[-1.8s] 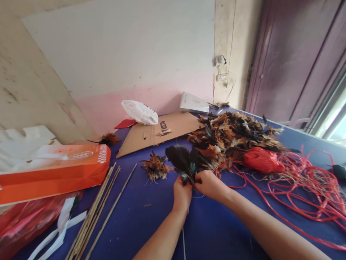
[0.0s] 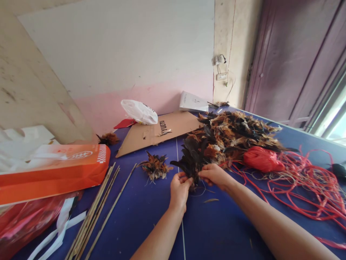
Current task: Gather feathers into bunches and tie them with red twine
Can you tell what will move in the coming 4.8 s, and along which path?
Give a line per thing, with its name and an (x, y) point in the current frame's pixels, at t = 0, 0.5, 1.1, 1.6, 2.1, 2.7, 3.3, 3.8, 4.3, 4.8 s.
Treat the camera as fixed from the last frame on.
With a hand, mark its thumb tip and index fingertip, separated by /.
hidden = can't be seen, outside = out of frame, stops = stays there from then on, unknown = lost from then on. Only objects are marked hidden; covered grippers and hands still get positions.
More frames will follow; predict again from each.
bunch of black feathers: (192, 160) (208, 145) (191, 161) (193, 162) (187, 160) (183, 158) (180, 153) (182, 151) (184, 151) (189, 149)
left hand: (192, 178)/(186, 173) (191, 175)/(190, 171) (189, 171)/(193, 179) (196, 180)/(194, 181) (193, 177)/(192, 180) (192, 178)/(192, 180) (185, 173)/(186, 176) (189, 175)/(188, 176) (189, 175)/(189, 175) (191, 178)/(191, 179)
right hand: (199, 173)/(203, 177) (204, 163)/(208, 165) (199, 183)/(199, 186) (203, 182)/(207, 183) (194, 179)/(197, 183) (192, 177)/(193, 183) (188, 175)/(189, 181) (189, 174)/(191, 179) (190, 173)/(191, 177) (193, 168)/(194, 173)

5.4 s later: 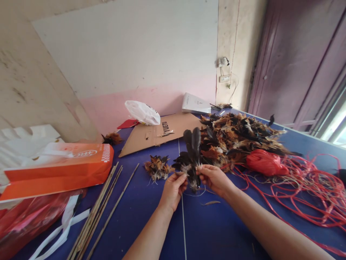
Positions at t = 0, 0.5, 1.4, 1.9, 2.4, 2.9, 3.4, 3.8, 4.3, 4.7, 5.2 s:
bunch of black feathers: (193, 147) (180, 156) (179, 157) (178, 157) (172, 156) (170, 156) (170, 158) (170, 159) (167, 160) (159, 162) (163, 162)
left hand: (187, 175)/(186, 175) (192, 178)/(193, 183) (188, 177)/(186, 176) (189, 176)/(187, 172) (190, 175)/(195, 173) (185, 172)/(188, 170) (186, 173)/(188, 172) (185, 173)/(187, 173) (182, 172)/(183, 171) (176, 169)/(176, 169) (180, 172)/(182, 171)
right hand: (198, 167)/(199, 170) (192, 176)/(192, 180) (191, 177)/(192, 183) (190, 178)/(191, 184) (189, 176)/(190, 185) (192, 181)/(196, 190) (191, 186)/(193, 185) (192, 185)/(192, 184) (193, 182)/(191, 182) (199, 169)/(200, 173) (207, 164)/(208, 164)

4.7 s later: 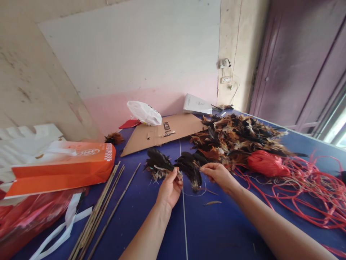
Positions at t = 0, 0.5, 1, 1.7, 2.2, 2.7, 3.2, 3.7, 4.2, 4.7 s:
bunch of black feathers: (161, 162) (165, 161) (173, 158) (182, 158) (175, 155) (174, 157) (177, 162) (180, 161) (184, 160) (188, 159)
left hand: (177, 169)/(178, 168) (182, 171)/(183, 171) (190, 176)/(193, 175) (192, 177)/(194, 179) (186, 173)/(189, 173) (187, 175)/(187, 175) (188, 177)/(189, 177) (189, 178)/(191, 178) (192, 178)/(195, 179) (195, 181)/(197, 182)
right hand: (201, 169)/(201, 172) (208, 164)/(209, 164) (191, 180)/(196, 187) (192, 180)/(193, 185) (197, 171)/(196, 176) (199, 180)/(203, 180) (201, 176)/(202, 179) (202, 167)/(203, 172) (196, 170)/(197, 174) (196, 172)/(197, 173)

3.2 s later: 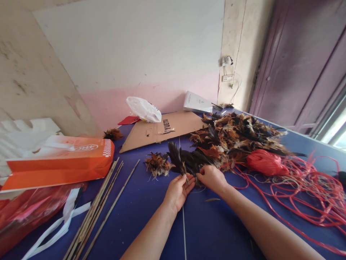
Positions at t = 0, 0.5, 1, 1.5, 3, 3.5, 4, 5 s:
bunch of black feathers: (177, 159) (179, 158) (184, 158) (188, 157) (177, 155) (172, 154) (161, 157) (178, 158)
left hand: (187, 174)/(188, 175) (188, 175)/(190, 175) (191, 175)/(194, 176) (195, 178)/(196, 179) (187, 173)/(189, 172) (186, 171)/(188, 171) (177, 170)/(178, 169) (189, 174)/(190, 174)
right hand: (200, 174)/(201, 177) (202, 164)/(202, 170) (195, 168)/(197, 171) (195, 169)/(197, 170) (191, 182)/(189, 168) (195, 174)/(194, 168) (196, 177)/(197, 178) (197, 164)/(197, 168)

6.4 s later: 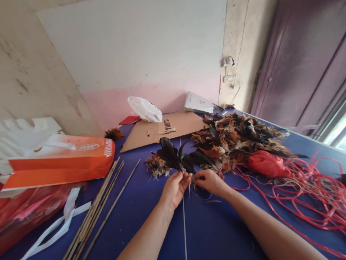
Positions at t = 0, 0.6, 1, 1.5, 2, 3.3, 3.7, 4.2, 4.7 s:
bunch of black feathers: (174, 156) (178, 157) (180, 157) (186, 155) (186, 156) (185, 156) (183, 158) (188, 156) (199, 161)
thin pale string: (206, 197) (208, 191) (207, 196) (208, 195) (209, 195) (209, 193) (209, 190) (209, 193) (209, 194)
left hand: (183, 172)/(184, 170) (188, 174)/(189, 173) (191, 176)/(192, 175) (193, 176)/(194, 177) (196, 179)/(197, 180) (195, 177)/(199, 181) (194, 177)/(197, 179) (196, 178)/(196, 181) (200, 181)/(200, 189)
right hand: (196, 180)/(197, 185) (197, 169)/(201, 174) (193, 176)/(194, 179) (193, 175)/(195, 176) (195, 174)/(196, 176) (195, 177)/(195, 180) (197, 172)/(201, 176) (194, 177)/(196, 176) (195, 179)/(198, 183)

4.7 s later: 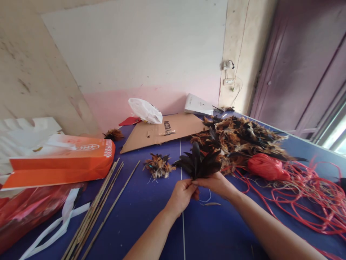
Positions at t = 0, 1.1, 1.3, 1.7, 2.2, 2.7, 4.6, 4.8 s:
bunch of black feathers: (199, 163) (203, 161) (187, 154) (178, 158) (186, 165) (184, 165) (207, 175) (197, 165)
thin pale string: (209, 196) (209, 199) (209, 200) (198, 198) (198, 197) (197, 198) (198, 194) (190, 192)
left hand: (199, 183)/(200, 191) (200, 184)/(202, 190) (191, 179)/(192, 184) (184, 183)/(187, 185) (191, 192)/(197, 195) (190, 192)/(193, 195) (191, 192)/(193, 197) (184, 184)/(185, 185)
right hand: (194, 181)/(197, 185) (197, 178)/(200, 182) (203, 187)/(201, 186) (210, 199)/(207, 202) (203, 197)/(205, 197) (202, 195)/(201, 199) (198, 184)/(201, 190) (193, 192)/(195, 199)

